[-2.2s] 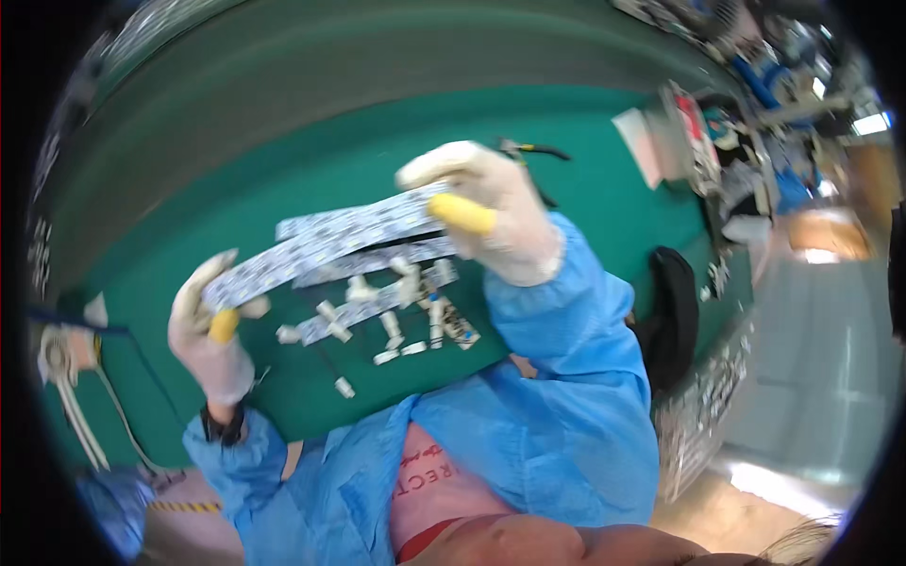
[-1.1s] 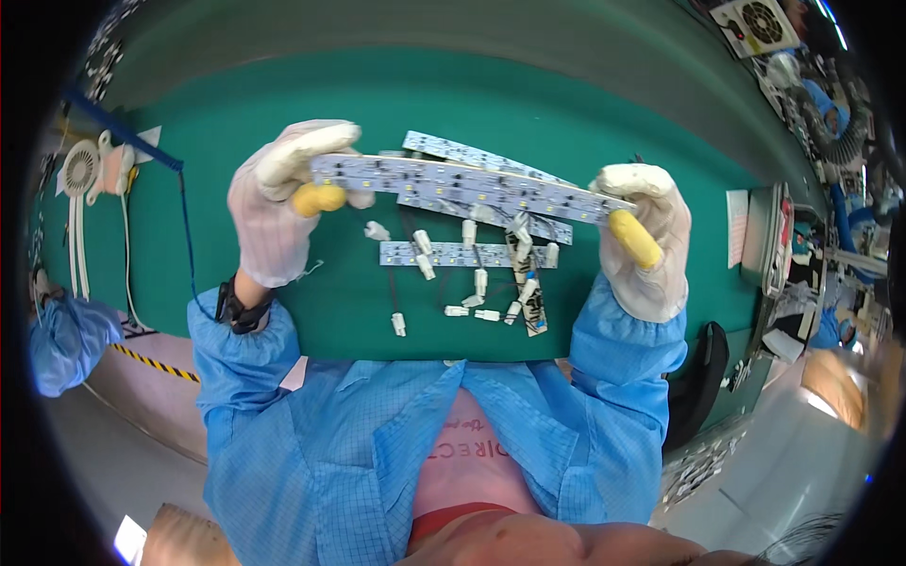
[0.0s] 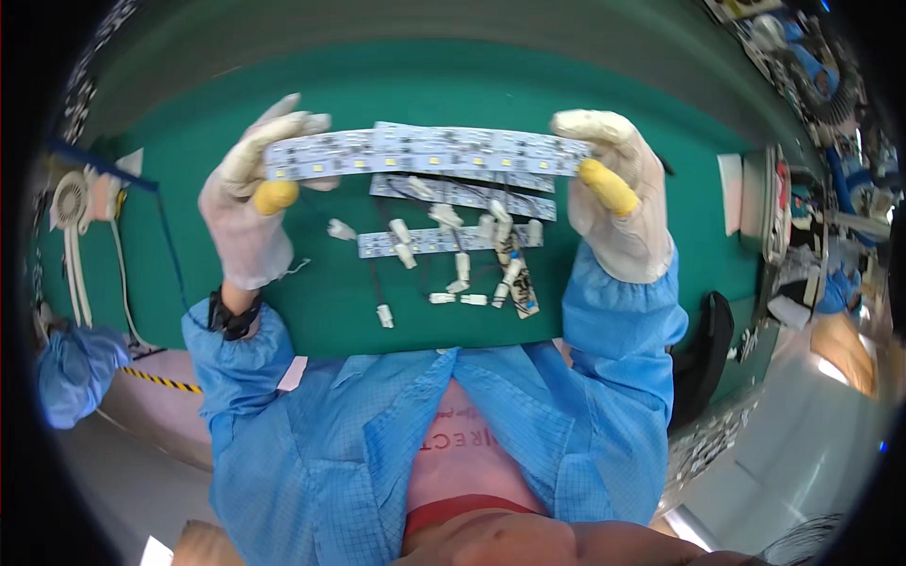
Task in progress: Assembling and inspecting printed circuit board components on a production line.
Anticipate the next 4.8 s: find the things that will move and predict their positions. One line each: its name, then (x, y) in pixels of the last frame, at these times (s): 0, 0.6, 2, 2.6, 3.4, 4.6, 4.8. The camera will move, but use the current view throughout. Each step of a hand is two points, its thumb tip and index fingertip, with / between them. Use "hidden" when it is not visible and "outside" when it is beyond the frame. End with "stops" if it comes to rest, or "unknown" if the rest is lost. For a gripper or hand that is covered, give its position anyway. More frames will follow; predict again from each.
long white LED circuit board with wires: (429, 150) (350, 182) (387, 154) (413, 156) (435, 157) (212, 162) (212, 162)
left hand: (290, 175)/(294, 114) (351, 203)/(341, 134) (301, 167)/(304, 108) (292, 135)/(307, 100) (299, 141)/(306, 113) (192, 148)/(213, 110) (271, 198)/(360, 103)
right hand: (598, 174)/(570, 123) (595, 159)/(571, 119) (588, 175)/(562, 126) (586, 207)/(550, 142) (593, 191)/(557, 175) (565, 158)/(566, 128) (607, 154)/(607, 125)

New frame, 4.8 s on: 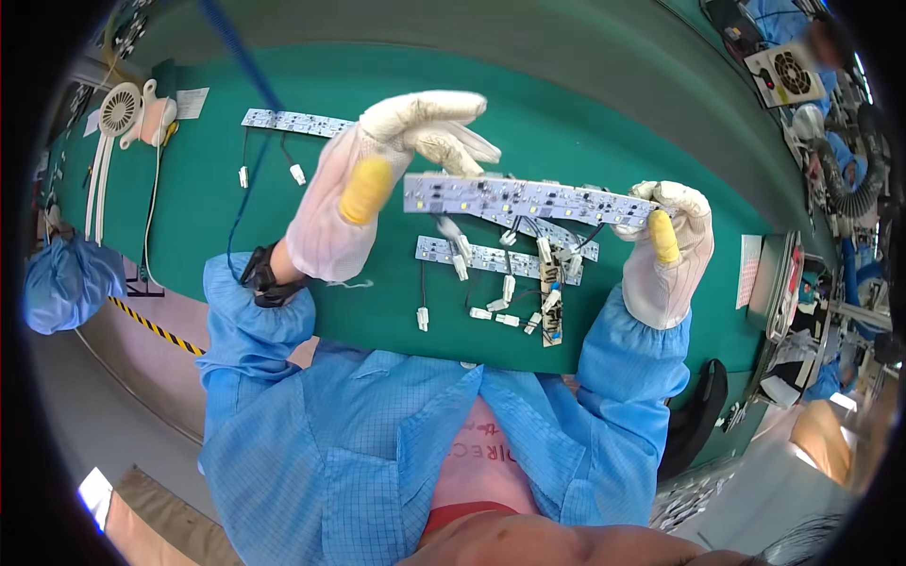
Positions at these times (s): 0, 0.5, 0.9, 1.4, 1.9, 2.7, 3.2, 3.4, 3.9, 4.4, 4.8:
long white LED circuit board with wires: (532, 200) (521, 182) (520, 179) (519, 179) (518, 181) (511, 178) (502, 170) stops
left hand: (406, 166)/(476, 111) (425, 209)/(435, 145) (421, 203)/(424, 144) (418, 193)/(422, 128) (410, 175)/(413, 125) (386, 147)/(393, 103) (384, 133)/(385, 90) (387, 160)/(389, 103) (403, 133)/(406, 95) (407, 178)/(414, 124) (393, 176)/(407, 113)
right hand: (661, 210)/(664, 186) (650, 202)/(641, 166) (654, 205)/(637, 174) (643, 219)/(640, 183) (645, 224)/(633, 195) (639, 228)/(630, 191) (642, 225)/(629, 186) (633, 215)/(622, 182) (636, 235)/(615, 183) (641, 202)/(619, 171) (629, 206)/(620, 177)

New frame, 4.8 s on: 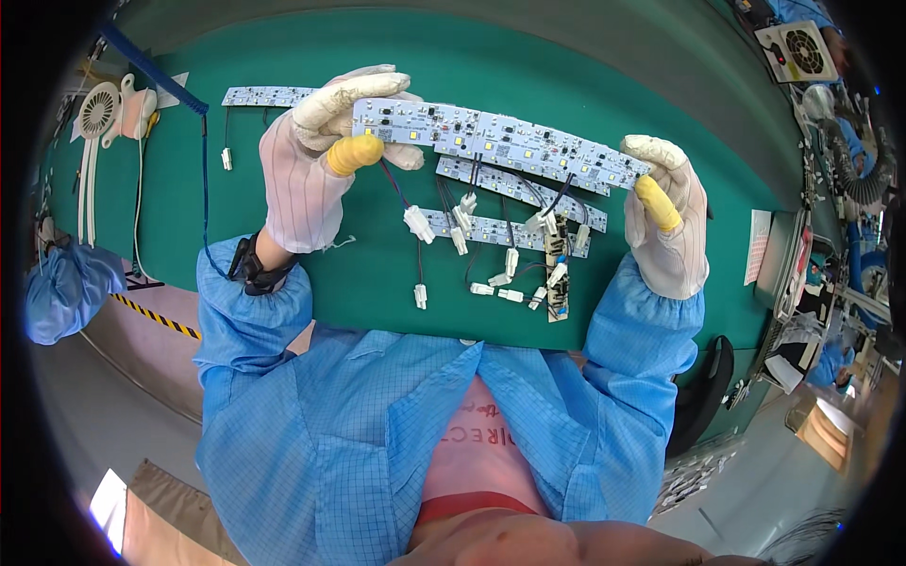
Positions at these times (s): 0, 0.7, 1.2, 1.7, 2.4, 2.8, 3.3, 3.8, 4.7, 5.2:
long white LED circuit board with wires: (507, 139) (536, 142) (515, 134) (529, 150) (511, 143) (481, 103) (283, 96) stops
long white LED circuit board with wires: (527, 167) (527, 167) (527, 167) (527, 167) (527, 167) (527, 167) (527, 167) (535, 157) (551, 107) (526, 156)
left hand: (379, 147)/(393, 78) (370, 78)/(379, 58) (380, 130)/(403, 100) (357, 98)/(373, 83) (378, 131)/(400, 105) (370, 103)/(403, 68) (233, 75)/(243, 58) (387, 160)/(449, 81) (320, 110)/(387, 40) (422, 193)/(427, 127)
right hand: (643, 178)/(631, 146) (655, 206)/(616, 151) (650, 152)/(628, 142) (657, 205)/(622, 191) (655, 156)/(621, 172) (644, 158)/(618, 123) (593, 179)/(610, 129) (654, 169)/(651, 150) (671, 159)/(670, 142) (649, 179)/(642, 147)

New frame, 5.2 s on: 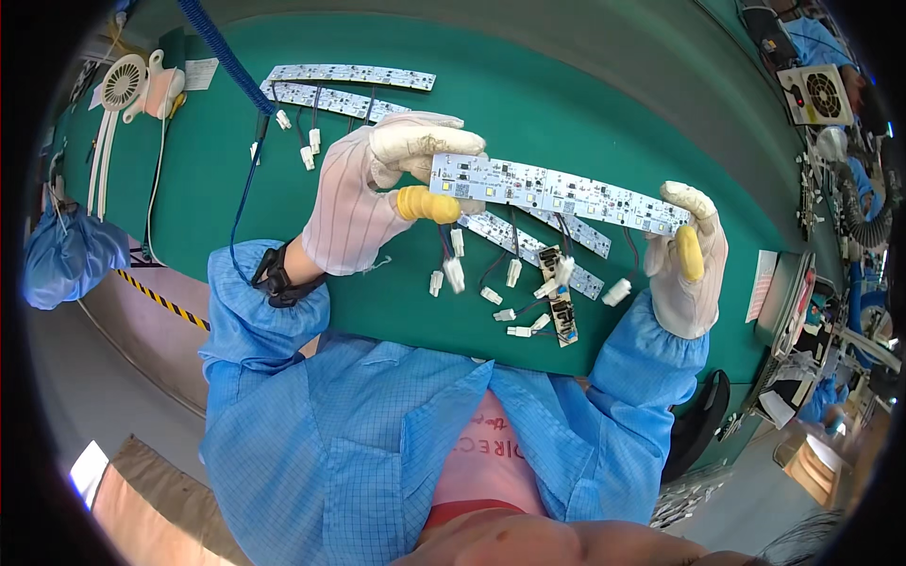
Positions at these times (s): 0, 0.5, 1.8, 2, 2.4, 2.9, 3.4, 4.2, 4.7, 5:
long white LED circuit board with wires: (566, 192) (559, 189) (531, 167) (543, 177) (538, 161) (520, 165) (522, 165) (521, 167) (527, 158) (523, 165)
left hand: (462, 217)/(472, 151) (440, 196)/(456, 124) (417, 145)/(415, 81) (424, 185)/(440, 105) (425, 114)/(433, 78) (406, 116)/(411, 69) (412, 110)/(415, 72) (417, 97)/(427, 70) (408, 109)/(433, 101) (398, 99)/(416, 92)
right hand: (672, 221)/(668, 188) (675, 238)/(676, 193) (691, 251)/(664, 187) (675, 233)/(666, 188) (686, 269)/(649, 188) (671, 260)/(656, 194) (649, 255)/(647, 199) (666, 274)/(640, 196) (674, 203)/(646, 190) (661, 234)/(639, 221)

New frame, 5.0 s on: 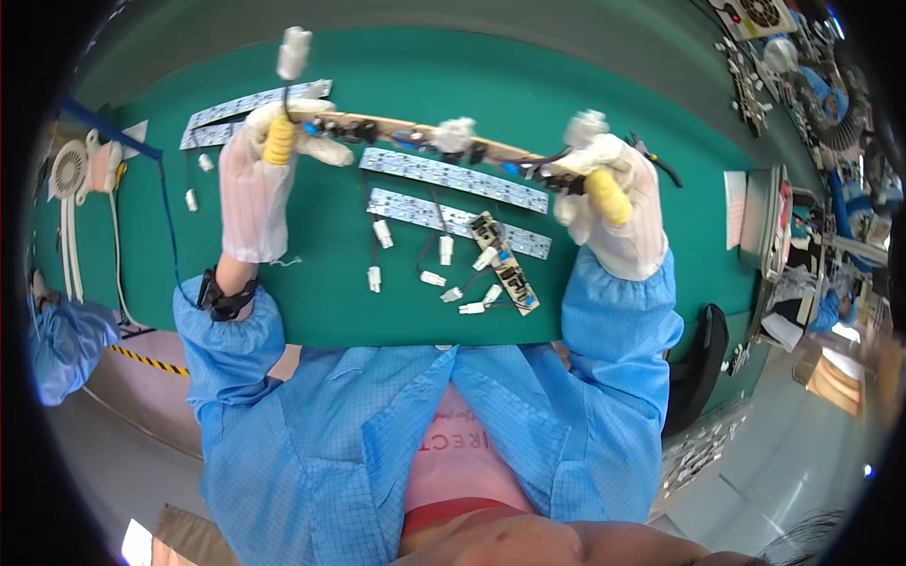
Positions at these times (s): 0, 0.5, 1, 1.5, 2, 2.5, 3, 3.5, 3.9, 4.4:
long white LED circuit board with wires: (436, 143) (442, 140) (250, 135) stops
long white LED circuit board with wires: (456, 177) (456, 177) (456, 177) (434, 175) (410, 139) (411, 123) (451, 145) (445, 145) (461, 145) (459, 142)
left hand: (291, 117)/(309, 104) (297, 110)/(328, 110) (181, 96)/(190, 76) (294, 110)/(328, 71) (257, 176)/(300, 107) (292, 141)/(288, 97) (322, 164)/(327, 119) (354, 182)/(347, 121) (379, 187)/(362, 124) (379, 188)/(362, 120)
right hand: (583, 172)/(560, 165) (607, 166)/(561, 153) (533, 191)/(532, 117) (499, 193)/(498, 174) (544, 159)/(552, 138) (556, 141)/(543, 117) (588, 147)/(565, 124) (590, 135)/(572, 116) stops

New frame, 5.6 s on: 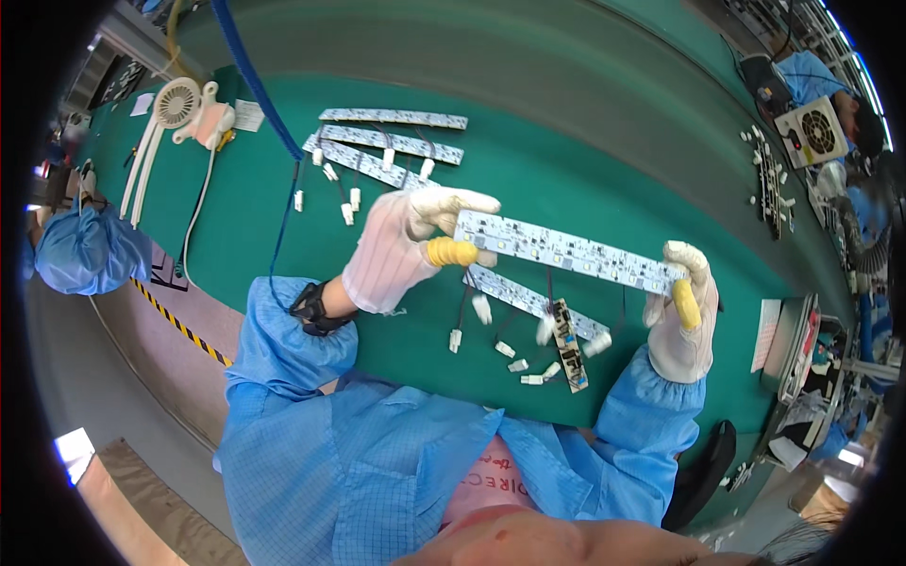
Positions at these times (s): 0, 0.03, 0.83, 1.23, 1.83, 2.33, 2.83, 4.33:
long white LED circuit board with wires: (573, 252) (572, 252) (569, 259) (569, 267) (566, 263) (565, 258) (560, 264) (564, 303)
cutting pliers with black and yellow handles: (711, 298) (711, 298) (711, 298) (711, 298) (711, 298) (711, 298) (711, 298) (666, 272)
left hand: (482, 256)/(490, 207) (482, 257)/(492, 208) (480, 266)/(485, 221) (473, 281)/(484, 226) (471, 272)/(485, 216) (467, 246)/(474, 206) (457, 237)/(464, 212) (493, 274)/(487, 253)
right hand: (685, 278)/(670, 248) (685, 278)/(672, 248) (697, 295)/(671, 261) (700, 303)/(678, 261) (696, 318)/(676, 262) (691, 290)/(666, 270) (664, 308)/(717, 268) (658, 283)/(677, 263)

